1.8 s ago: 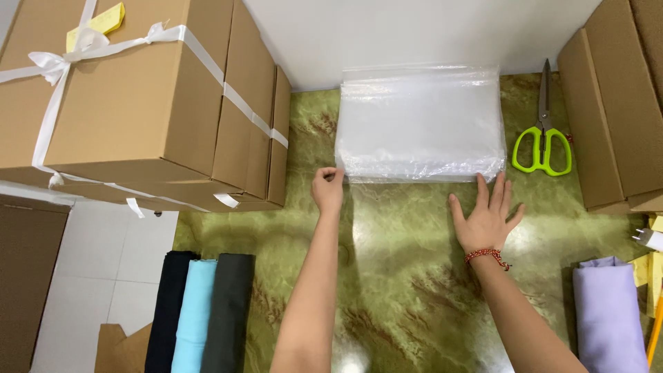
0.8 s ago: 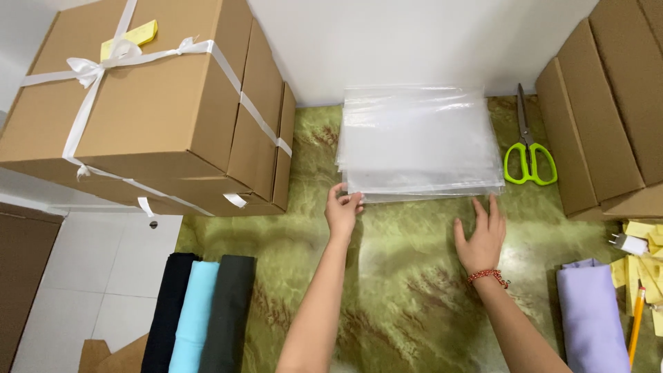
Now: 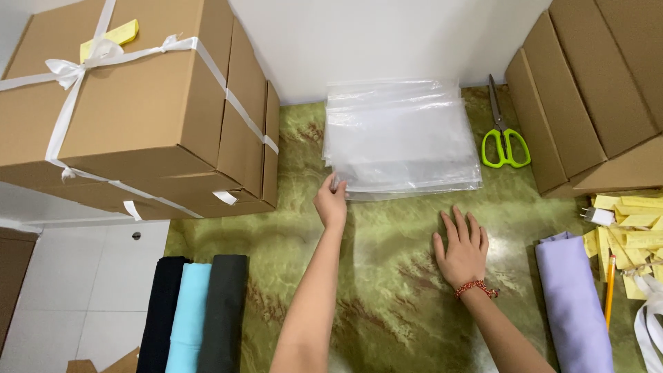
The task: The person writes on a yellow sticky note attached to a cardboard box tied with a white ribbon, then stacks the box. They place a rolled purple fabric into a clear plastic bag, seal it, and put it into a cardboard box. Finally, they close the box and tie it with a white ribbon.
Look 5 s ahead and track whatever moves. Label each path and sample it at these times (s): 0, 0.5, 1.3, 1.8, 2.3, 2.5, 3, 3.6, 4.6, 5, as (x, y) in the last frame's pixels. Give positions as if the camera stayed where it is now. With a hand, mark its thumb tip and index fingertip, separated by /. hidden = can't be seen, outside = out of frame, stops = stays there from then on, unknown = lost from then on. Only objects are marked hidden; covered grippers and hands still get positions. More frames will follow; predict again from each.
clear plastic zip bag: (402, 148) (401, 158) (422, 256) (419, 255) (398, 243) (394, 248) (370, 254) (367, 252) (385, 234) (386, 235)
left hand: (346, 185)/(337, 176) (346, 195)/(343, 197) (382, 309)/(379, 302) (330, 212)/(338, 202) (396, 271)/(387, 247) (424, 325)/(414, 296) (396, 336)/(396, 315) (457, 320)/(455, 315) (330, 331)/(323, 336) (321, 329)/(315, 334)
right hand: (435, 235)/(442, 215) (436, 239)/(448, 218) (440, 306)/(448, 284) (446, 317)/(453, 292) (451, 319)/(458, 294) (442, 325)/(442, 302) (487, 314)/(484, 306) (466, 319)/(468, 321) (482, 287)/(480, 294) (482, 288)/(482, 294)

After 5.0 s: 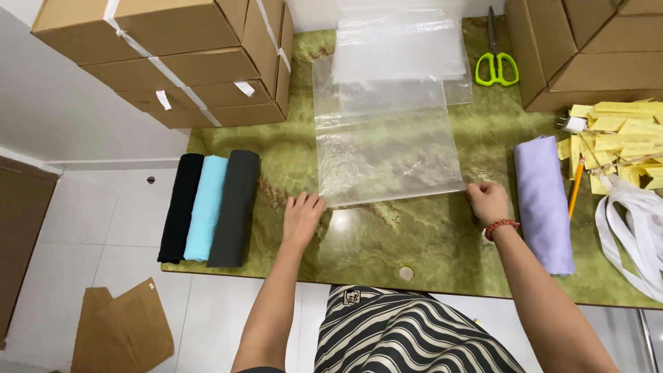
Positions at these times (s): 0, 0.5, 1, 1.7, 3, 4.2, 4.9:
clear plastic zip bag: (385, 133) (385, 131) (393, 119) (392, 117) (387, 124) (393, 131) (399, 128)
rolled purple fabric: (544, 205) (544, 205) (544, 205) (544, 205) (544, 205) (517, 205) (460, 209)
left hand: (324, 206)/(319, 210) (355, 205)/(350, 197) (359, 182)/(372, 171) (353, 180)/(373, 158) (366, 202)/(386, 173) (376, 209)/(389, 190) (381, 203)/(401, 169)
right hand: (468, 187)/(468, 195) (467, 186)/(461, 195) (424, 181)/(424, 187) (373, 120)/(374, 77) (408, 195)/(415, 154) (508, 208)/(534, 199) (454, 211)/(464, 184)

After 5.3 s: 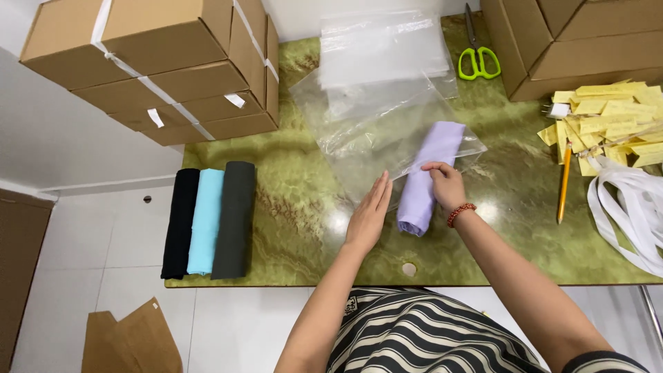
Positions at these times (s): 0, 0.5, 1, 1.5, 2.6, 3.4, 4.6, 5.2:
clear plastic zip bag: (383, 130) (377, 125) (373, 119) (382, 131) (410, 145) (406, 131) (412, 135) (412, 137)
rolled purple fabric: (429, 177) (414, 152) (399, 137) (391, 142) (417, 149) (377, 93) (375, 64) (387, 85)
left hand: (371, 216)/(391, 181) (378, 197)/(394, 176) (379, 189)/(392, 168) (350, 213)/(356, 178) (382, 213)/(362, 199) (360, 179)/(359, 184) (364, 194)/(358, 196) (365, 193)/(357, 198)
right hand: (430, 171)/(422, 165) (409, 157)/(417, 137) (396, 136)/(412, 122) (421, 145)/(439, 122) (403, 186)/(403, 174) (362, 158)/(354, 140) (378, 114)/(368, 93) (421, 135)/(440, 113)

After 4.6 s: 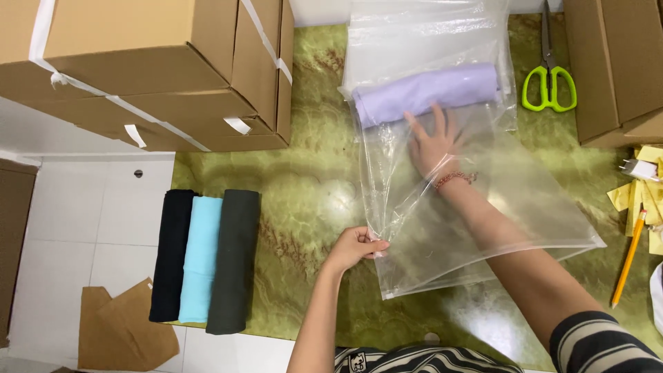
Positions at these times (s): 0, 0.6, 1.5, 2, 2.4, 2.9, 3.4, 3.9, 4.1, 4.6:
clear plastic zip bag: (456, 181) (455, 182) (454, 219) (440, 231) (436, 217) (445, 210) (448, 211) (448, 215) (451, 219) (448, 223)
rolled purple fabric: (426, 94) (435, 139) stops
left hand: (388, 246)/(380, 244) (390, 244)/(379, 244) (371, 254)/(365, 259) (390, 214)/(375, 182) (402, 196)/(392, 164) (411, 194)/(396, 166) (399, 196)/(386, 170) (381, 242)/(369, 216) (377, 258)/(370, 232) (366, 272)/(371, 262)
right hand: (412, 139)/(405, 114) (465, 179)/(494, 155) (525, 299)/(512, 309) (449, 194)/(456, 164) (426, 185)/(433, 159) (470, 163)/(485, 141) (441, 202)/(445, 175) (413, 258)/(413, 228) (379, 313)/(374, 288) (379, 311)/(378, 306)

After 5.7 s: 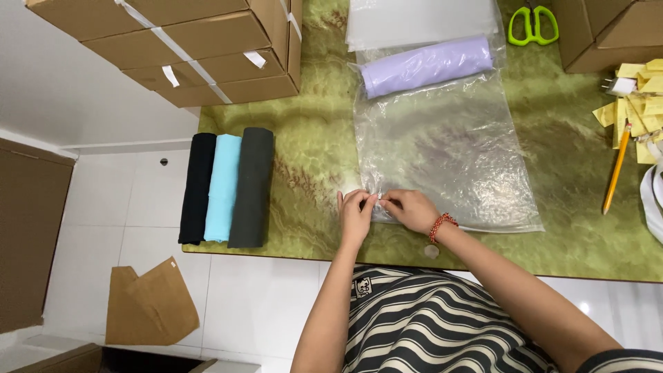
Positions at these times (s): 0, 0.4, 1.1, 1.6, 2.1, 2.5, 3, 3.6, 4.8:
clear plastic zip bag: (443, 133) (493, 120) (570, 114) (571, 113) (515, 93) (495, 92) (435, 108) outside (451, 158)
rolled purple fabric: (426, 66) (426, 66) (426, 66) (426, 66) (426, 66) (426, 66) (426, 66) (422, 52) (425, 126)
left hand: (377, 196)/(373, 202) (400, 187)/(396, 194) (411, 178)/(406, 188) (406, 167)/(402, 177) (347, 149)/(351, 162) (337, 151)/(345, 164) (346, 140)/(342, 141) (335, 89)/(337, 87) (343, 186)/(340, 207)
right hand: (382, 203)/(382, 205) (401, 196)/(399, 201) (415, 189)/(419, 197) (409, 182)/(413, 189) (511, 191)/(507, 193) (512, 162)/(505, 155) (486, 138)/(490, 139) (518, 84)/(520, 92) (500, 199)/(500, 207)

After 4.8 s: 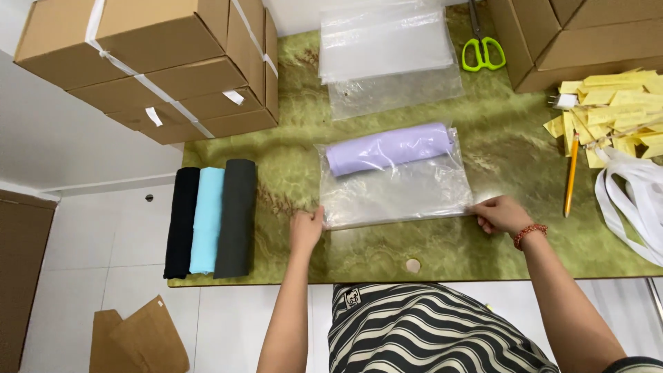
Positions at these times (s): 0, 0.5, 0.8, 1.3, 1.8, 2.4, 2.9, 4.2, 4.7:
clear plastic zip bag: (394, 178) (409, 192) (418, 196) (431, 208) (488, 184) stops
rolled purple fabric: (390, 149) (412, 166) stops
plain cardboard box: hidden hidden hidden hidden outside outside outside outside (408, 48)
left hand: (326, 209)/(324, 229) (332, 215)/(331, 223) (336, 228)/(330, 233) (333, 199)/(331, 198) (391, 171)/(389, 170) outside outside outside (312, 152)/(304, 117)
right hand: (473, 211)/(474, 218) (466, 198)/(471, 203) (470, 204)/(473, 211) (475, 212)/(484, 204) (479, 218)/(487, 201) outside outside (577, 19)/outside (543, 88)/(507, 87)

